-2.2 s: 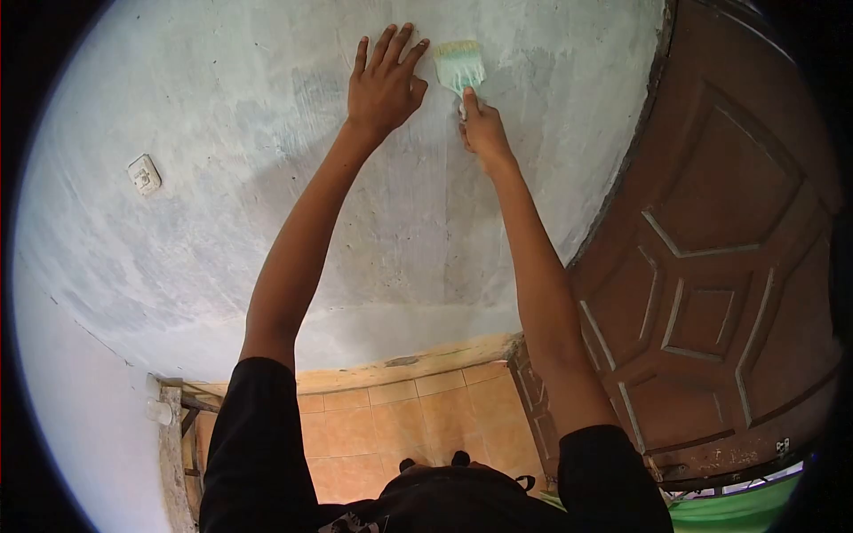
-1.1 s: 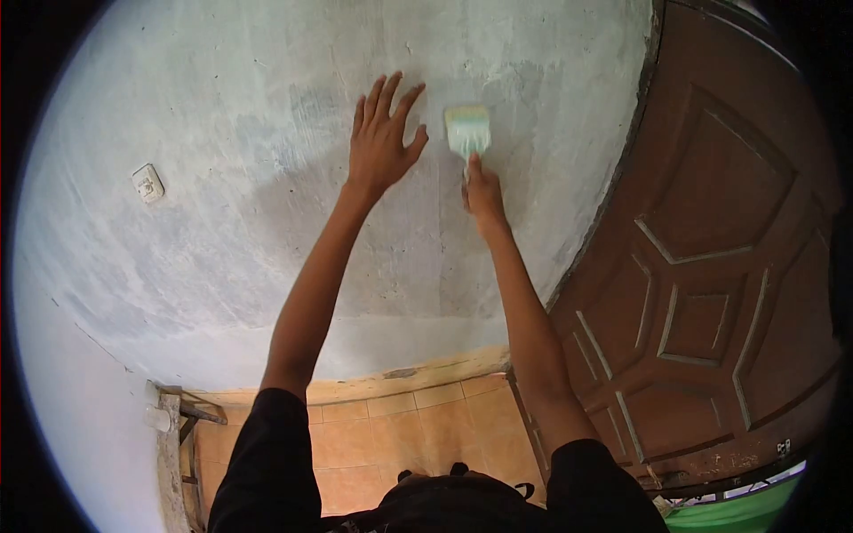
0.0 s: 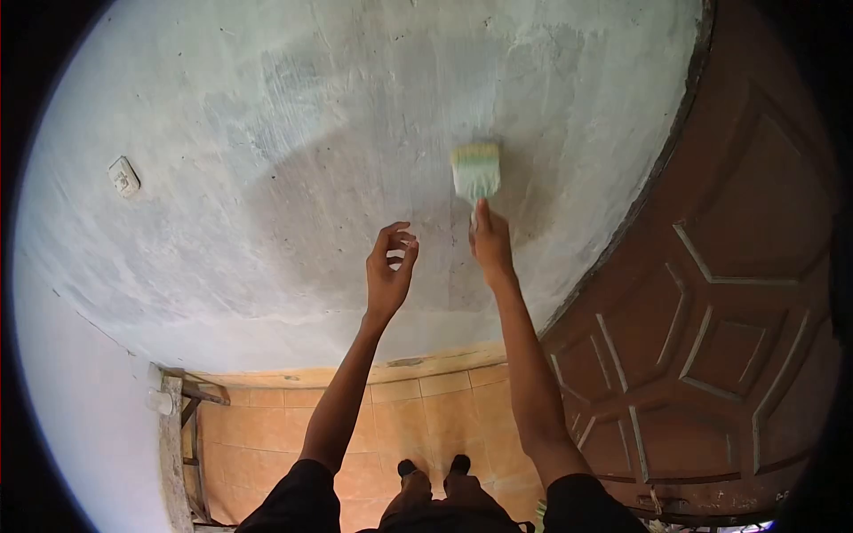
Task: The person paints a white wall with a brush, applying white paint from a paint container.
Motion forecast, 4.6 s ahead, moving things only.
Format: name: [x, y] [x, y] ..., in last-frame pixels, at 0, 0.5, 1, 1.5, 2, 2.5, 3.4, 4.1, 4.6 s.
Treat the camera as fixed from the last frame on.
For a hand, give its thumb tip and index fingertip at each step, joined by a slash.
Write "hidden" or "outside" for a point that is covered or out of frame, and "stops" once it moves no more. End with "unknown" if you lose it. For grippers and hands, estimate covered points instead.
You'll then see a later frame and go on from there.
green and white paint brush: [477, 181] [475, 202] [466, 243] [473, 225] [481, 190] [468, 243] [467, 203] [468, 235] [468, 222]
left hand: [415, 243]/[408, 226] [425, 256]/[420, 241] [425, 269]/[421, 255] [429, 270]/[424, 257] [429, 285]/[426, 272] stops
right hand: [480, 197]/[475, 227] [480, 217]/[475, 243] [469, 257]/[466, 282] [478, 240]/[468, 262] [483, 210]/[474, 222] [470, 257]/[463, 276] [472, 224]/[466, 246] [468, 251]/[464, 270] [470, 238]/[467, 259]

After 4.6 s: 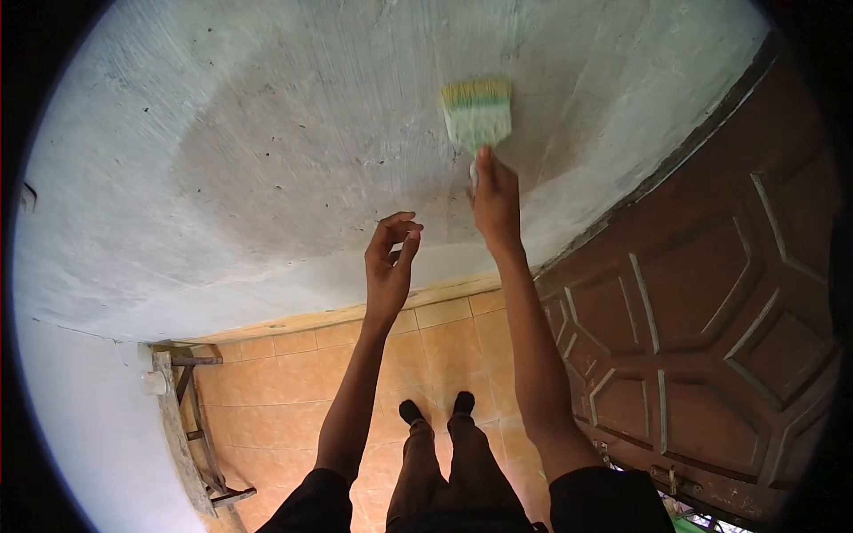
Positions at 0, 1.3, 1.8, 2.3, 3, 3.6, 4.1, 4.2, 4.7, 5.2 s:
green and white paint brush: [478, 125] [468, 206] [477, 188] [471, 189] [465, 212] [464, 233] [464, 230] [462, 244] [462, 241] [468, 230]
left hand: [415, 231]/[413, 215] [433, 256]/[431, 245] [437, 258]/[435, 248] [443, 267]/[440, 256] [433, 266]/[430, 256] [432, 270]/[429, 260] [425, 277]/[423, 270] stops
right hand: [483, 151]/[477, 183] [470, 221]/[466, 246] [477, 202]/[472, 228] [471, 203]/[463, 230] [464, 224]/[462, 247] [461, 244]/[461, 266] [462, 239]/[460, 261] [461, 255]/[465, 276] [460, 252]/[458, 273] [467, 238]/[463, 259]

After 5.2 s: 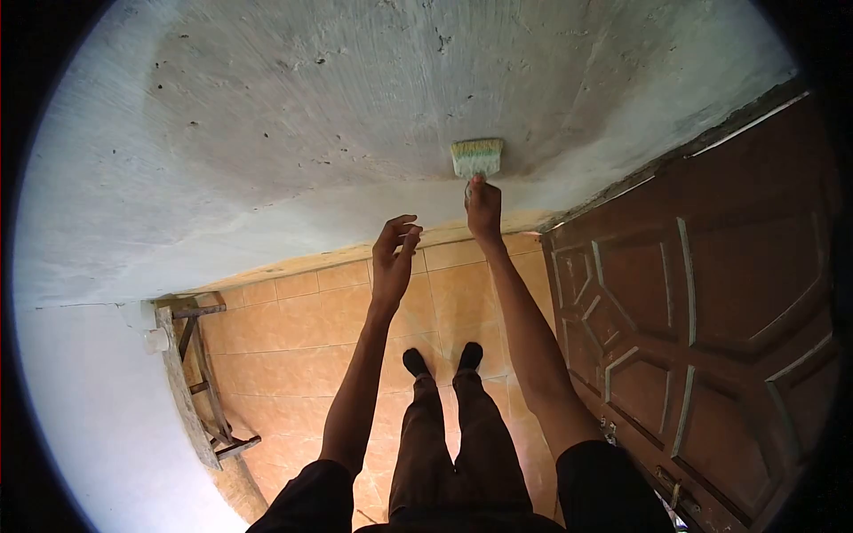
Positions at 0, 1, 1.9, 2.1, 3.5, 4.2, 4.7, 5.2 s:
green and white paint brush: [477, 163] [503, 204] [170, 436] [138, 442] [91, 382] [84, 359] [83, 347] [127, 350]
left hand: [415, 229]/[414, 217] [407, 265]/[409, 251] [179, 478]/[176, 459] [157, 477]/[154, 463] [94, 412]/[95, 408] [87, 381]/[88, 377] [88, 372]/[90, 369] [133, 358]/[134, 356]
right hand: [476, 173]/[470, 200] [500, 234]/[488, 256] [196, 469]/[211, 475] [157, 466]/[172, 475] [93, 388]/[100, 394] [85, 362]/[89, 369] [83, 349]/[87, 355] [126, 352]/[132, 352]

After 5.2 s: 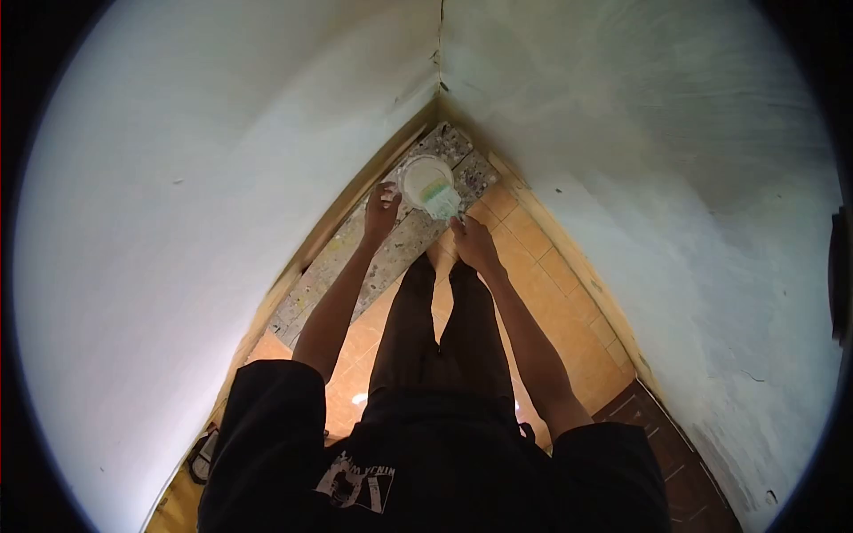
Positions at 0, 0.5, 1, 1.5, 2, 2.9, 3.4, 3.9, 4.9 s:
green and white paint brush: [444, 204] [425, 180] [420, 172] [416, 174] [417, 180] stops
left hand: [398, 195]/[392, 185] [400, 176]/[398, 166] stops
right hand: [452, 219]/[459, 227] [426, 192]/[441, 176] [425, 179]/[433, 172] [422, 178]/[425, 179] [422, 183]/[422, 186] [423, 181]/[425, 182] stops

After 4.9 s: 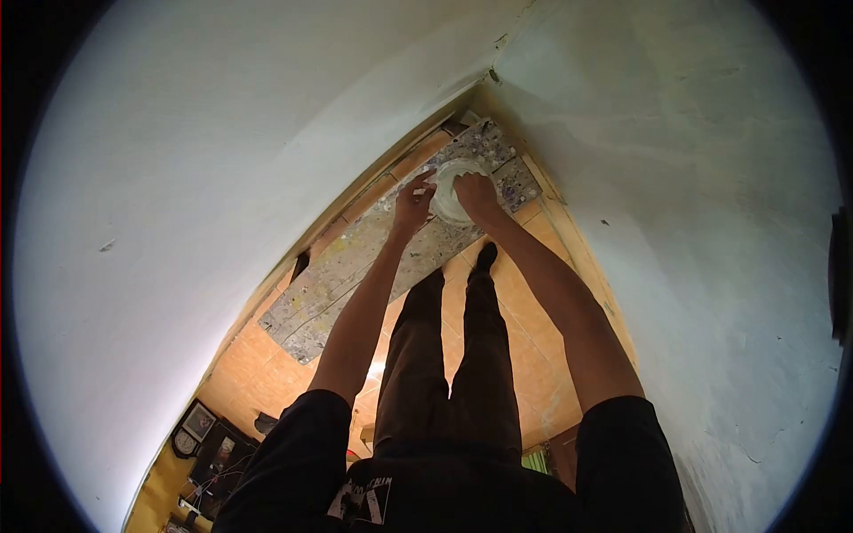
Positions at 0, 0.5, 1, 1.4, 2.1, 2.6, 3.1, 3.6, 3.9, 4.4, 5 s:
green and white paint brush: [454, 191] [452, 194] [453, 191] [459, 193] [468, 191] [477, 208] [479, 201] [487, 195] [559, 224] [713, 471] [713, 514]
left hand: [435, 185]/[435, 175] [435, 186]/[433, 172] [434, 186]/[433, 181] [436, 186]/[435, 173] [436, 187]/[435, 175] [437, 186]/[435, 173] [430, 191]/[427, 178] [428, 214]/[427, 204] [447, 253]/[447, 235] [583, 380]/[583, 343] [681, 473]/[687, 456]
right hand: [462, 188]/[463, 189] [462, 189]/[463, 190] [461, 188]/[462, 190] [468, 191]/[469, 192] [476, 197]/[487, 196] [488, 226]/[499, 227] [488, 225]/[498, 225] [490, 227]/[491, 228] [551, 269]/[536, 259] [680, 500]/[662, 482] [695, 527]/[689, 518]

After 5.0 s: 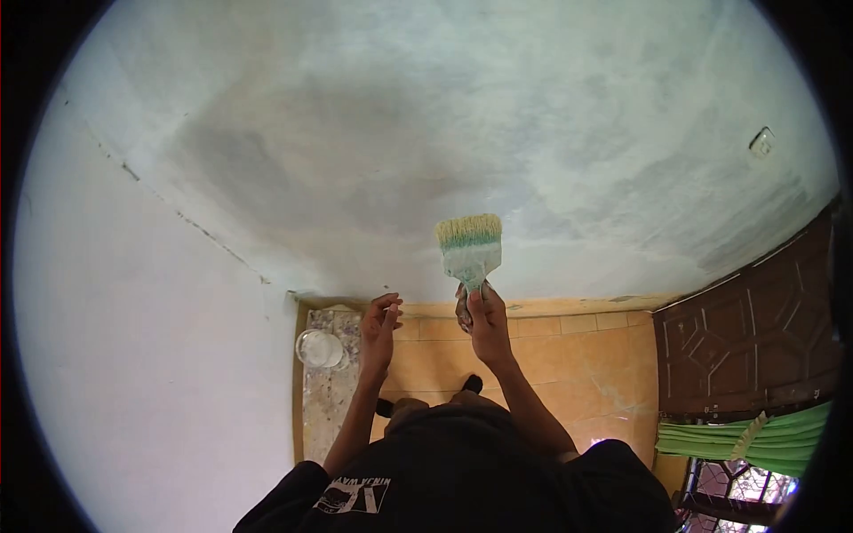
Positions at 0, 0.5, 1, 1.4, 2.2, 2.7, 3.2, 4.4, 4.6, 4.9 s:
green and white paint brush: [472, 259] [566, 255] [619, 254] [690, 259] [722, 246] [755, 249] [756, 249] [802, 214] [797, 214] [803, 216]
left hand: [396, 306]/[397, 297] [477, 281]/[478, 274] [558, 266]/[557, 261] [636, 262]/[634, 255] [687, 251]/[684, 248] [729, 249]/[726, 246] [734, 253]/[732, 252] [760, 261]/[758, 260] stops
right hand: [474, 287]/[460, 297] [571, 282]/[556, 291] [624, 279]/[609, 286] [696, 278]/[683, 286] [726, 263]/[719, 270] [757, 262]/[752, 266] [759, 261]/[754, 266] [801, 224]/[797, 223] [795, 224]/[790, 226] [802, 226]/[797, 227]

